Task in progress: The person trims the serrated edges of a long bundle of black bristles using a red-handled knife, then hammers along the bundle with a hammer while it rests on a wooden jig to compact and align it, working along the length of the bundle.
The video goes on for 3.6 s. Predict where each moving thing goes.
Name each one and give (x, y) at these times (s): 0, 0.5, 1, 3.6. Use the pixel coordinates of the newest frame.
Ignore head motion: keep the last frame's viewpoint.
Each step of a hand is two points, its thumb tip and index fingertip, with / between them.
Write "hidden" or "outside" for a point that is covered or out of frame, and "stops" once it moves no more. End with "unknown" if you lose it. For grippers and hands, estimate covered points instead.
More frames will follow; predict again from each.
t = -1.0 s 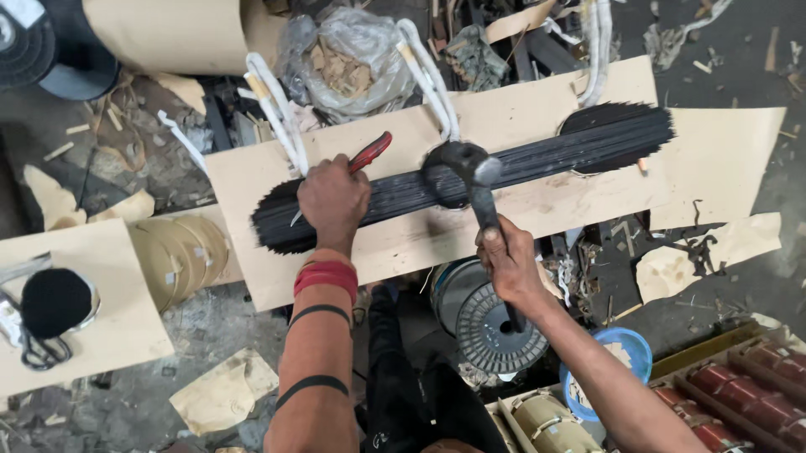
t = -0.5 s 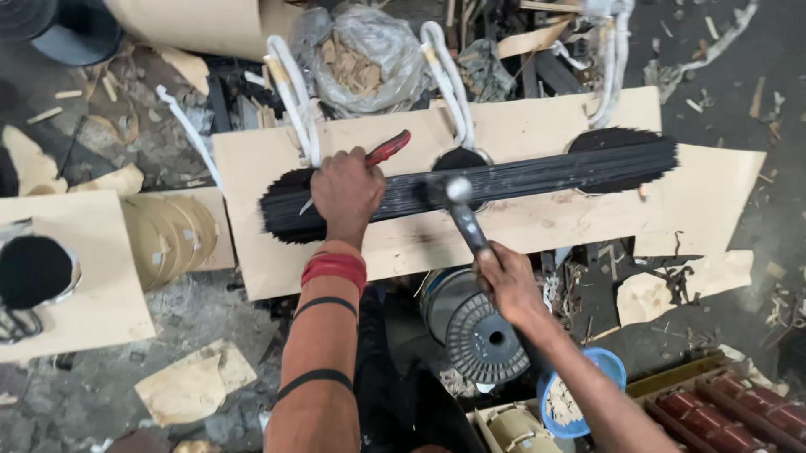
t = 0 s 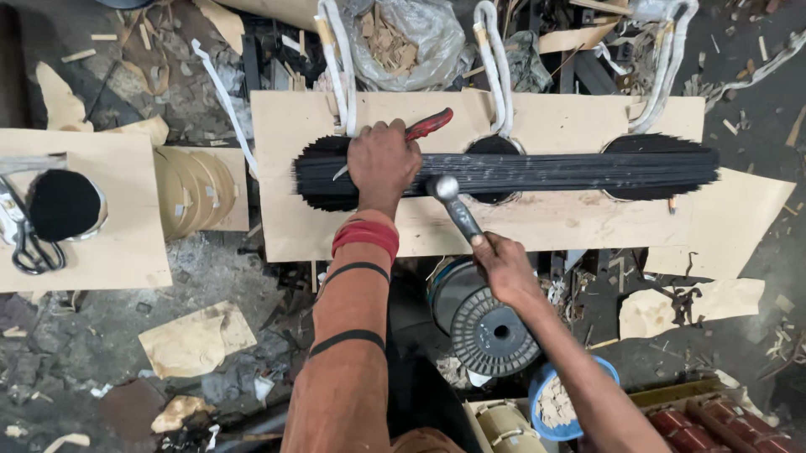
red-handled knife: (417, 130) (420, 127) (419, 126) (356, 409)
ball-peen hammer: (466, 224) (505, 225) (510, 216) hidden
left hand: (410, 141)/(400, 138) (407, 139)/(399, 136) (408, 139)/(398, 136) (370, 420)/(360, 398)
right hand: (478, 244)/(481, 269) (505, 227)/(496, 248) (513, 228)/(501, 248) unknown

